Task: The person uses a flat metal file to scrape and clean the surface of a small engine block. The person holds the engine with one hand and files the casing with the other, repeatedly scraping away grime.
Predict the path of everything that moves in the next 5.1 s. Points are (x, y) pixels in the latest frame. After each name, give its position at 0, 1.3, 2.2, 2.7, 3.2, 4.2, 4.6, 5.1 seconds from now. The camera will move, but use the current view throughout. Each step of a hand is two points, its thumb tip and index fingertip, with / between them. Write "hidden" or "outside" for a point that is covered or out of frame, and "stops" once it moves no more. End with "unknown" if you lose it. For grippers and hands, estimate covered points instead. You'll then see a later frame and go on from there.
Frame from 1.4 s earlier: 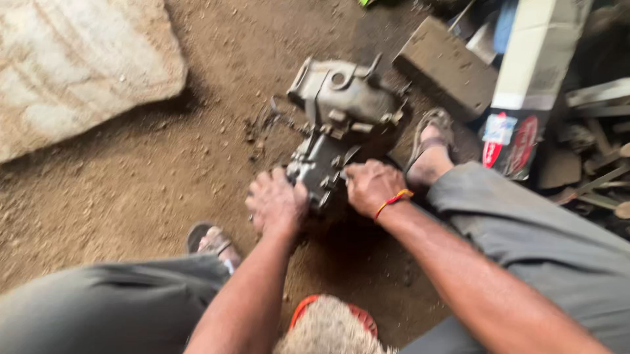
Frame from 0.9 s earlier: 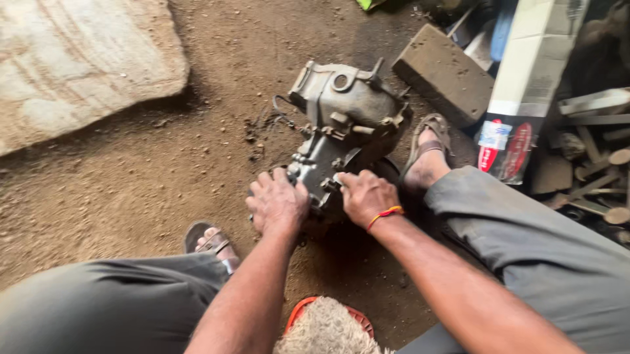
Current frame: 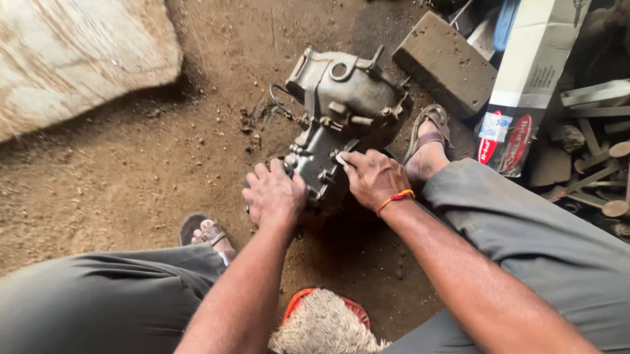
flat metal file blade: (343, 159) (341, 164) (344, 158) (348, 162) (335, 161) (347, 157) (351, 148) (350, 158)
right hand: (348, 168)/(345, 158) (347, 174)/(342, 163) (350, 165)/(346, 159) (353, 167)/(348, 161) (337, 164)/(335, 156) (349, 160)/(347, 153) (361, 157)/(355, 147) (351, 164)/(353, 155)

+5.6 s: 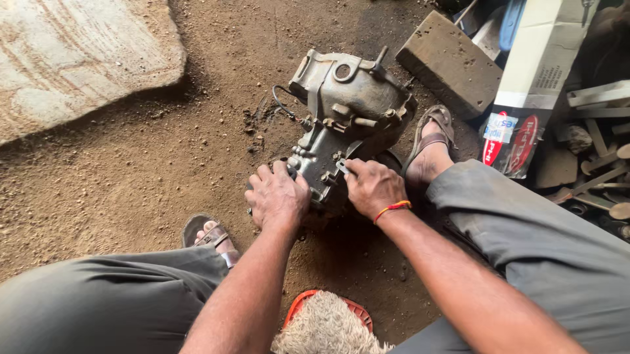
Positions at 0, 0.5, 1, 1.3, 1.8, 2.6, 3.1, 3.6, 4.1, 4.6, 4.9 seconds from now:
flat metal file blade: (345, 168) (337, 166) (337, 171) (338, 172) (336, 171) (338, 172) (339, 171) (339, 167) (405, 150) (450, 140) (451, 133)
dark cloth rag: (291, 171) (291, 172) (291, 173) (290, 174) (291, 175) (290, 172) (287, 175) (286, 174) (274, 163) (319, 119) (274, 180)
left hand: (299, 176)/(280, 170) (301, 178)/(283, 172) (299, 178)/(280, 172) (297, 178)/(279, 171) (298, 178)/(280, 172) (299, 178)/(279, 171) (298, 179)/(278, 172) (295, 178)/(276, 172) (284, 162)/(270, 158) (325, 165)/(344, 132) (270, 170)/(258, 165)
right hand: (347, 175)/(348, 165) (342, 172)/(344, 164) (341, 176)/(342, 168) (341, 179)/(342, 167) (344, 180)/(342, 170) (339, 174)/(344, 169) (343, 171)/(346, 169) (339, 165)/(343, 165) (416, 158)/(415, 149) (460, 154)/(458, 129) (463, 148)/(460, 122)

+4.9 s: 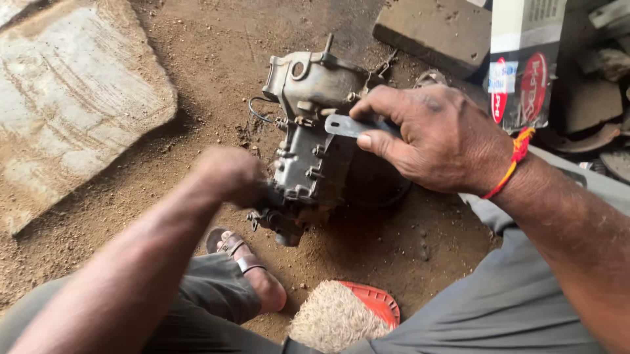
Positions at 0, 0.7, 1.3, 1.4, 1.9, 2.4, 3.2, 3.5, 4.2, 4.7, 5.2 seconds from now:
flat metal file blade: (352, 128) (349, 128) (353, 121) (352, 122) (341, 141) (344, 140) (346, 160) (333, 178) (397, 142) (379, 181) (363, 214)
dark cloth rag: (264, 195) (380, 265) (323, 153) (326, 153) (333, 160) (376, 263) (271, 211) (253, 223) (253, 227) (251, 228) (257, 229)
left hand: (257, 188)/(249, 185) (358, 233)/(356, 225) (333, 179)/(302, 152) (328, 184)/(311, 153) (337, 174)/(329, 163) (365, 239)/(371, 238) (270, 198)/(239, 215) (262, 187)/(242, 202) (270, 192)/(259, 190) (266, 187)/(260, 193) (272, 185)/(262, 190)
right hand: (366, 140)/(362, 115) (356, 138)/(353, 113) (360, 134)/(357, 107) (361, 134)/(358, 106) (350, 148)/(347, 126) (355, 148)/(354, 129) (361, 171)/(352, 155) (351, 180)/(344, 176) (330, 168)/(340, 170) (347, 180)/(345, 178) (331, 191)/(328, 194)

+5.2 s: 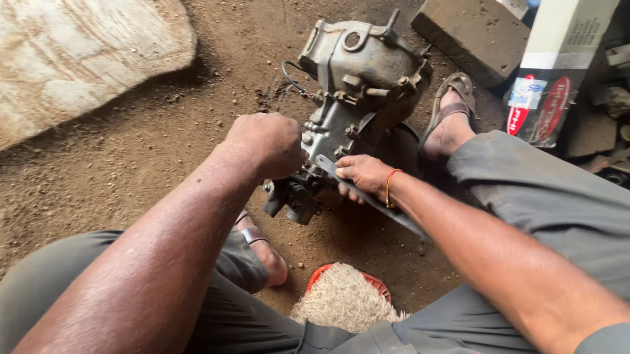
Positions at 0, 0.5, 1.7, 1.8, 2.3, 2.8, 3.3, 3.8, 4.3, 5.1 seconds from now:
flat metal file blade: (369, 199) (400, 184) (425, 131) (421, 122) (418, 138) (389, 210) (345, 221) (367, 189) (379, 167) (402, 187)
dark cloth rag: (275, 200) (274, 195) (275, 192) (276, 192) (278, 191) (284, 187) (315, 154) (315, 131) (317, 114) (325, 131)
left hand: (299, 153)/(284, 157) (288, 149)/(274, 152) (285, 144)/(276, 146) (285, 143)/(276, 144) (289, 142)/(277, 149) (284, 139)/(276, 145) (326, 123)/(313, 138) (310, 68)/(276, 74) (293, 65)/(263, 69) (306, 62)/(274, 72)
right hand: (340, 171)/(333, 174) (339, 163)/(319, 150) (351, 151)/(355, 152) (355, 151)/(354, 151) (363, 159)/(355, 158) (344, 157)/(339, 145) (315, 164)/(312, 147) (306, 166)/(298, 156) (329, 149)/(309, 134) (348, 169)/(340, 161)

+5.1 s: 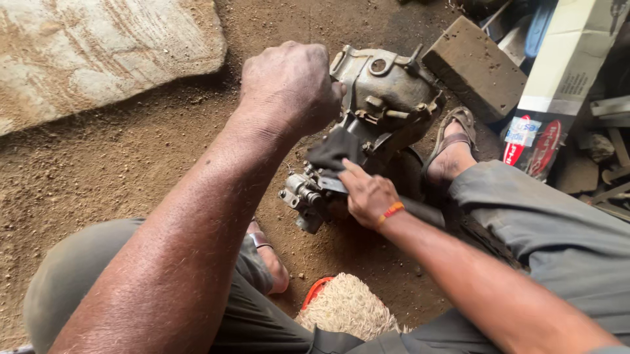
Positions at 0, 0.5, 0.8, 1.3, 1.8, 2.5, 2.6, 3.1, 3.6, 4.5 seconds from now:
flat metal file blade: (404, 206) (425, 177) (328, 204) (356, 211) (383, 218) (386, 137) (366, 147) hidden hidden (331, 164)
dark cloth rag: (336, 148) (360, 122) (321, 196) (325, 183) (353, 137) (366, 136) (360, 133) (369, 143) (369, 147) (326, 156)
left hand: (342, 84)/(310, 89) (344, 96)/(310, 104) (329, 102)/(309, 110) (338, 113)/(314, 111) (336, 117)/(310, 116) (328, 103)/(308, 119) (329, 105)/(309, 117) (333, 114)/(308, 116) (339, 113)/(317, 112) (319, 158)/(307, 146)
right hand: (355, 185)/(347, 178) (368, 155)/(360, 146) (338, 204)/(339, 199) (340, 190)/(332, 190) (347, 158)/(342, 149) (383, 138)/(383, 127) (376, 150)/(374, 143) (380, 159)/(382, 147) (377, 170)/(376, 161) (337, 172)/(331, 161)

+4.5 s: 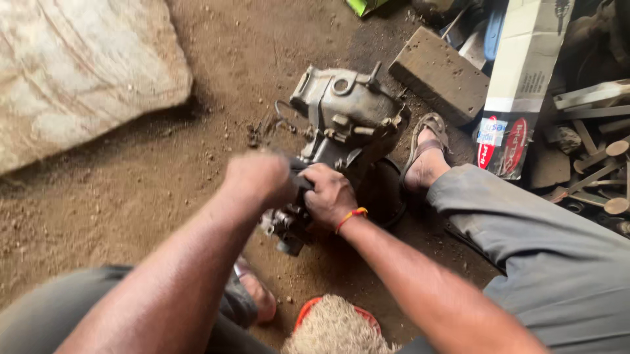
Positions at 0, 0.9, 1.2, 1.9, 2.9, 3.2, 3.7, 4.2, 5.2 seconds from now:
flat metal file blade: (303, 183) (382, 181) (366, 208) (290, 207) (312, 227) (410, 178) (383, 167) (358, 157) (350, 158)
dark cloth rag: (298, 175) (313, 141) (286, 188) (284, 188) (312, 239) (355, 147) (293, 248) (282, 249) (282, 250)
left hand: (287, 181)/(276, 169) (286, 246)/(280, 241) (290, 247)/(279, 243) (281, 247)/(275, 244) (286, 252)/(277, 242) (288, 248)/(275, 244) (304, 236)/(300, 212) (285, 224)/(278, 222) (285, 226)/(278, 220)
right hand: (310, 190)/(303, 179) (337, 173)/(324, 160) (322, 198)/(309, 191) (311, 213)/(296, 202) (334, 236)/(325, 236) (365, 176)/(352, 164) (305, 230)/(295, 227) (358, 159)/(371, 158) (354, 165)/(353, 152)

